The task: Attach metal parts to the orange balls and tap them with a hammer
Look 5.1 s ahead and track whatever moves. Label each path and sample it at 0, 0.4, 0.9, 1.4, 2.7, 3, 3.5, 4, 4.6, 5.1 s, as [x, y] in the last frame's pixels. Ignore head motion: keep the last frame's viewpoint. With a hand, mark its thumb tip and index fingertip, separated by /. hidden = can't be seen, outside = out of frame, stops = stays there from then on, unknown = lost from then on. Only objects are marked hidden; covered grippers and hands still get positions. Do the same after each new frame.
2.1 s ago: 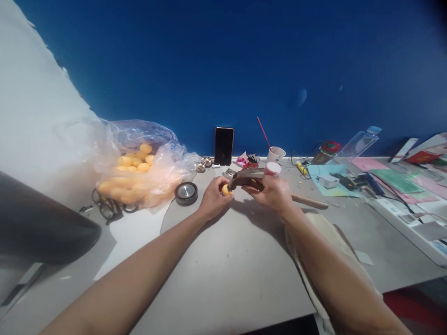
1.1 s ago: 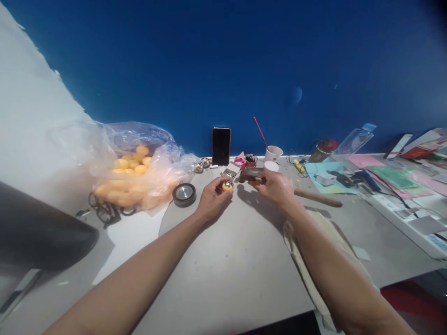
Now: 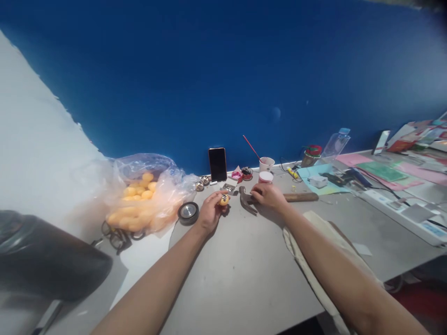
orange ball with metal studs: [224, 200] [224, 203] [221, 202] [221, 202] [221, 199] [224, 194] [221, 194] [222, 196] [221, 195] [217, 195]
left hand: [225, 193]/[227, 193] [228, 194]/[226, 196] [216, 185]/[224, 197] [215, 186]/[227, 198] [229, 204]/[224, 188] [223, 193]/[224, 189] [220, 189]/[223, 195] [221, 189]/[225, 193] [218, 189]/[222, 195] [209, 187]/[221, 190]
right hand: [253, 192]/[252, 195] [248, 184]/[247, 187] [239, 157]/[241, 163] [258, 100]/[254, 118] [227, 203]/[219, 197] [225, 198]/[223, 193] [221, 201]/[219, 193] [222, 203]/[216, 194] [223, 197]/[220, 190] [231, 187]/[230, 188]

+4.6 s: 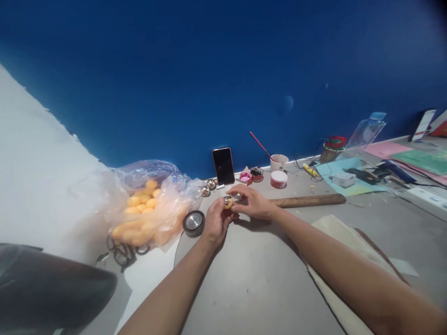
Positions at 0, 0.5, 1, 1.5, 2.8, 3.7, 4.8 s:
small metal tack: hidden hidden hidden hidden hidden [246, 179] [235, 196]
left hand: [224, 196]/[230, 202] [215, 192]/[228, 195] [218, 193]/[231, 198] [222, 195]/[231, 202] [218, 193]/[229, 201] [231, 197]/[236, 203] [230, 198]/[229, 194]
right hand: [231, 204]/[227, 195] [240, 190]/[238, 191] [236, 199]/[236, 201] [237, 198]/[236, 198] [238, 188]/[238, 192] [242, 177]/[247, 182] [235, 199]/[236, 197]

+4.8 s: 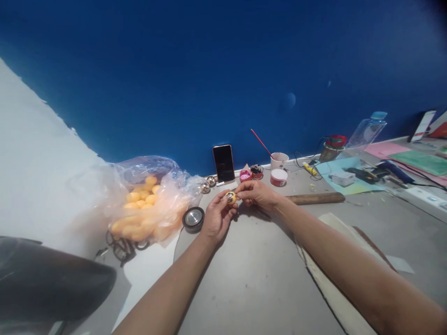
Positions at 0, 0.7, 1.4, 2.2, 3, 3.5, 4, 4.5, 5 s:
left hand: [230, 195]/[229, 191] [233, 197]/[231, 190] [235, 199]/[232, 190] [236, 199]/[232, 190] [236, 199]/[233, 191] [238, 201]/[236, 192] stops

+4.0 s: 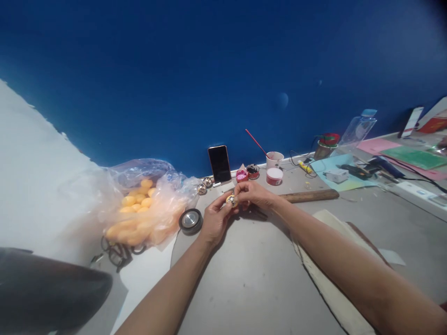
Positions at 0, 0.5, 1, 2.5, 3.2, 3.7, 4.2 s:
claw hammer with wooden handle: [282, 198] [282, 198] [282, 198] [267, 186] [267, 183] [267, 184] [267, 180]
left hand: [235, 201]/[234, 192] [233, 201]/[232, 192] [235, 202]/[234, 195] [237, 206]/[226, 201] [237, 209]/[230, 200] [238, 209]/[232, 200] [239, 212]/[233, 202]
right hand: [232, 202]/[236, 199] [229, 201]/[236, 198] [233, 201]/[235, 200] [241, 193]/[247, 194] [243, 192]/[242, 191] [246, 193]/[242, 191] [243, 191]/[237, 189]

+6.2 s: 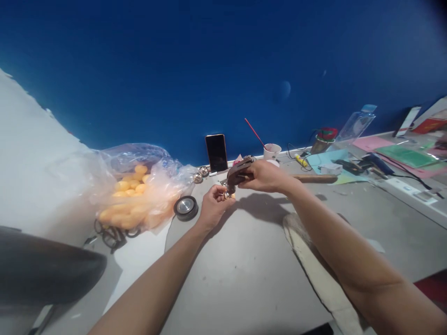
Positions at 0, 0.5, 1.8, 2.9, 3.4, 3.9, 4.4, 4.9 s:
claw hammer with wooden handle: [261, 173] [261, 170] [265, 168] [262, 169] [262, 169] [282, 175] [277, 184] [277, 184]
left hand: [237, 199]/[228, 192] [237, 199]/[231, 190] [238, 200]/[231, 193] [238, 200]/[231, 192] [238, 200]/[231, 192] [233, 196]/[232, 189] [232, 192]/[231, 187] [230, 189]/[228, 185]
right hand: [239, 184]/[237, 180] [239, 182]/[234, 177] [239, 182]/[239, 177] [238, 183]/[238, 179] [239, 183]/[241, 179] [256, 183]/[253, 177] [259, 187]/[254, 179] [248, 182]/[248, 180]

